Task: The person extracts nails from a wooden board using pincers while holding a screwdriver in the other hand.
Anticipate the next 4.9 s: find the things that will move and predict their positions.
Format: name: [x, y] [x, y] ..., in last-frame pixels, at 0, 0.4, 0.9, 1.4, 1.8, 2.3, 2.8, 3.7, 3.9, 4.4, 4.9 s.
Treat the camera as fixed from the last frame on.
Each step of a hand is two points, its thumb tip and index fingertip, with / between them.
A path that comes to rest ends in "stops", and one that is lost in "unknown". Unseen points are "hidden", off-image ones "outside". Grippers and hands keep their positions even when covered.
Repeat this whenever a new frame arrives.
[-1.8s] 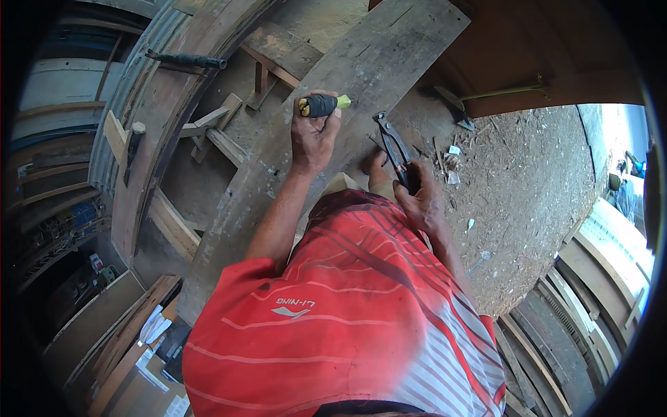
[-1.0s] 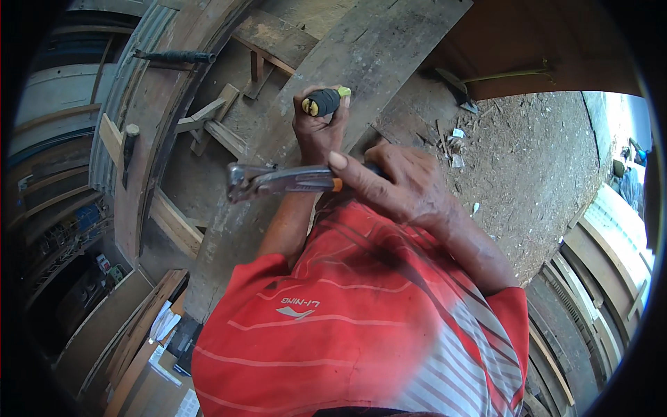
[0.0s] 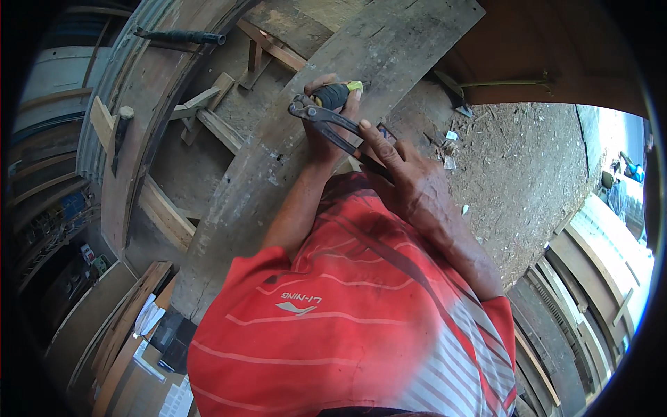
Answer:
black and yellow screwdriver: [333, 95] [323, 74] [359, 58] [440, 100] [442, 89] [446, 85] [443, 87] [437, 98] [432, 134] [432, 119] [434, 112]
metal pincers: [343, 133] [372, 150] [429, 119] [467, 127] [498, 117] [513, 118] [478, 106] [454, 114] [484, 119] [458, 138] [470, 136]
left hand: [358, 93]/[342, 85] [350, 71]/[335, 64] [379, 64]/[370, 47] [443, 112]/[435, 92] [451, 98]/[437, 79] [449, 92]/[439, 76] [450, 94]/[438, 79] [434, 96]/[430, 93] [432, 132]/[431, 122] [433, 128]/[433, 110] [436, 122]/[433, 101]
right hand: [373, 172]/[366, 122] [391, 187]/[397, 145] [420, 161]/[441, 127] [452, 159]/[471, 138] [474, 147]/[498, 126] [489, 138]/[506, 118] [470, 129]/[480, 110] [451, 142]/[463, 119] [474, 137]/[479, 124] [449, 161]/[458, 146] [458, 163]/[469, 145]

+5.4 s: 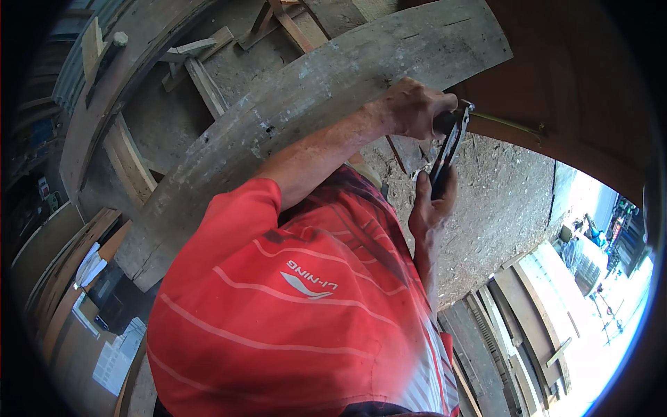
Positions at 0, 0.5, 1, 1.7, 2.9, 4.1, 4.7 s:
black and yellow screwdriver: [442, 122] [445, 121] [451, 116] [425, 103] [439, 186] [371, 5] [400, 25]
metal pincers: [447, 152] [483, 161] [493, 165] [444, 149] [464, 204] [499, 197] [492, 146]
long weathered wooden board: [295, 104] [295, 104] [295, 104] [295, 104] [295, 104] [324, 78] [336, 97]
left hand: [442, 129]/[442, 113] [442, 130]/[442, 113] [449, 126]/[447, 109] [427, 111]/[427, 98] [454, 177]/[440, 182] [383, 21]/outside [418, 50]/[398, 12]
right hand: [429, 176]/[455, 163] [450, 177]/[469, 166] [460, 182]/[480, 170] [419, 172]/[438, 166] [449, 233]/[454, 211] [491, 217]/[496, 194] [493, 172]/[492, 147]

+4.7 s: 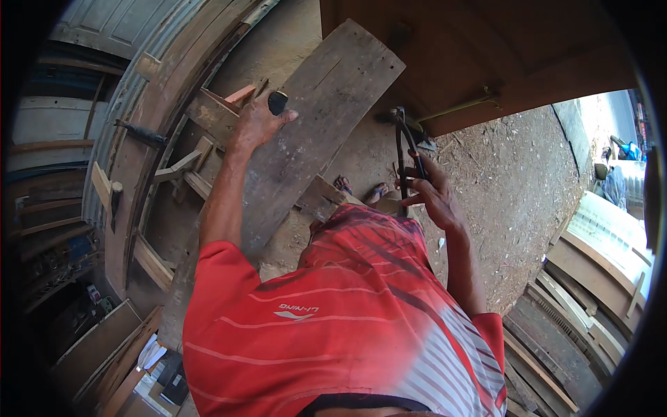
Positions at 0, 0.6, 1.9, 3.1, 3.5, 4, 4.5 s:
black and yellow screwdriver: [276, 103] [294, 117] [305, 138] [304, 136] [318, 145] [324, 146] [312, 145]
metal pincers: [407, 154] [409, 112] [399, 99] [436, 119] [410, 120] [406, 114] [397, 113]
long weathered wooden board: [263, 182] [277, 191] [305, 170] [305, 187] [260, 204] [264, 202] [276, 192]
left hand: [297, 115]/[274, 92] [299, 128]/[286, 85] [304, 150]/[294, 104] [308, 146]/[296, 104] [315, 154]/[306, 108] [318, 159]/[308, 110] [313, 157]/[300, 112]
right hand: [416, 181]/[413, 154] [429, 140]/[419, 115] [423, 128]/[409, 109] [446, 140]/[440, 129] [427, 145]/[417, 125] [422, 145]/[419, 121] [413, 142]/[408, 120]

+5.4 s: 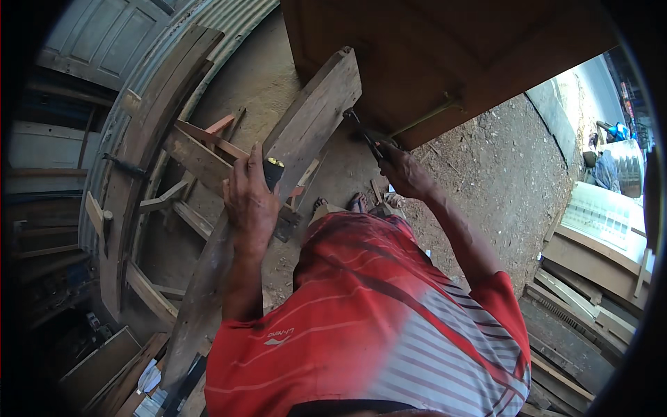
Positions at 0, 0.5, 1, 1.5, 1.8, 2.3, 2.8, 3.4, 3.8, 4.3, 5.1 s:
black and yellow screwdriver: [273, 172] [276, 172] [263, 164] [267, 170] [270, 171] [266, 175] [258, 176] [262, 174] [266, 171] [269, 169] [270, 168]
metal pincers: [369, 139] [363, 131] [375, 135] [380, 120] [379, 113] [377, 111] [374, 110] [377, 116] [379, 112] [380, 112] [387, 109]
long weathered wooden board: [227, 229] [229, 230] [263, 215] [223, 226] [223, 229] [273, 202] [274, 201] [272, 206] [271, 202] [224, 225] [222, 224]
right hand: [383, 163]/[379, 143] [385, 163]/[381, 138] [391, 161]/[387, 141] [396, 148]/[393, 130] [394, 136]/[395, 117] [402, 135]/[399, 105] [391, 129]/[394, 121] [398, 137]/[395, 128] [401, 133]/[397, 112] [396, 132]/[397, 112] [411, 134]/[408, 106]

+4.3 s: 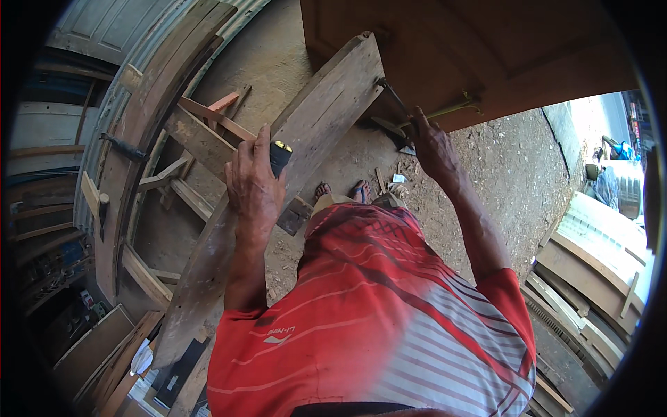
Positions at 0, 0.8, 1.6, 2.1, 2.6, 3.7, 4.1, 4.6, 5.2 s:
black and yellow screwdriver: [279, 156] [281, 155] [287, 152] [277, 143] [260, 129] [327, 84] [337, 95] [345, 105] [350, 108]
metal pincers: [399, 104] [406, 102] [409, 103] [414, 129] [403, 142] [429, 152] [429, 153] [393, 124] [385, 106]
long weathered wooden board: [229, 217] [226, 215] [225, 213] [258, 213] [255, 201] [290, 147] stops
left hand: [281, 171]/[265, 125] [280, 169]/[267, 124] [286, 168]/[269, 122] [279, 154]/[263, 118] [275, 140]/[262, 120] [349, 85]/[339, 84] [356, 93]/[345, 83] [363, 99]/[351, 90] [370, 102]/[360, 93]
right hand: [413, 128]/[416, 107] [429, 131]/[428, 101] [425, 121]/[428, 112] [415, 139]/[417, 142] [409, 154]/[408, 159] [432, 164]/[426, 163] [432, 165]/[426, 165] [412, 155]/[415, 122] [403, 140]/[406, 100]

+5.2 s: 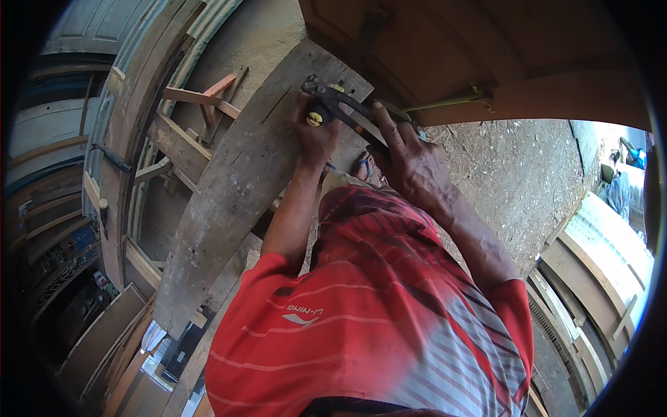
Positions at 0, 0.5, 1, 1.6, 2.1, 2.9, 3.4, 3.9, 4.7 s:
black and yellow screwdriver: [320, 111] [324, 109] [327, 115] [326, 95] [328, 101] [323, 107] [326, 110] [327, 110] [311, 93]
metal pincers: [352, 115] [321, 164] [334, 204] [349, 145] [343, 134] [317, 158] [320, 216] [338, 142] [404, 114]
left hand: [346, 101]/[330, 93] [345, 100]/[330, 93] [351, 106]/[333, 100] [348, 93]/[333, 81] [348, 98]/[337, 88] [345, 99]/[332, 88] [345, 101]/[334, 91] [347, 101]/[335, 90] [332, 88]/[324, 82]
right hand: [375, 153]/[378, 107] [372, 189]/[359, 141] [382, 193]/[372, 156] [372, 181]/[385, 130] [372, 169]/[380, 119] [364, 185]/[360, 140] [368, 186]/[356, 157] [366, 170]/[370, 144] [389, 160]/[391, 147]

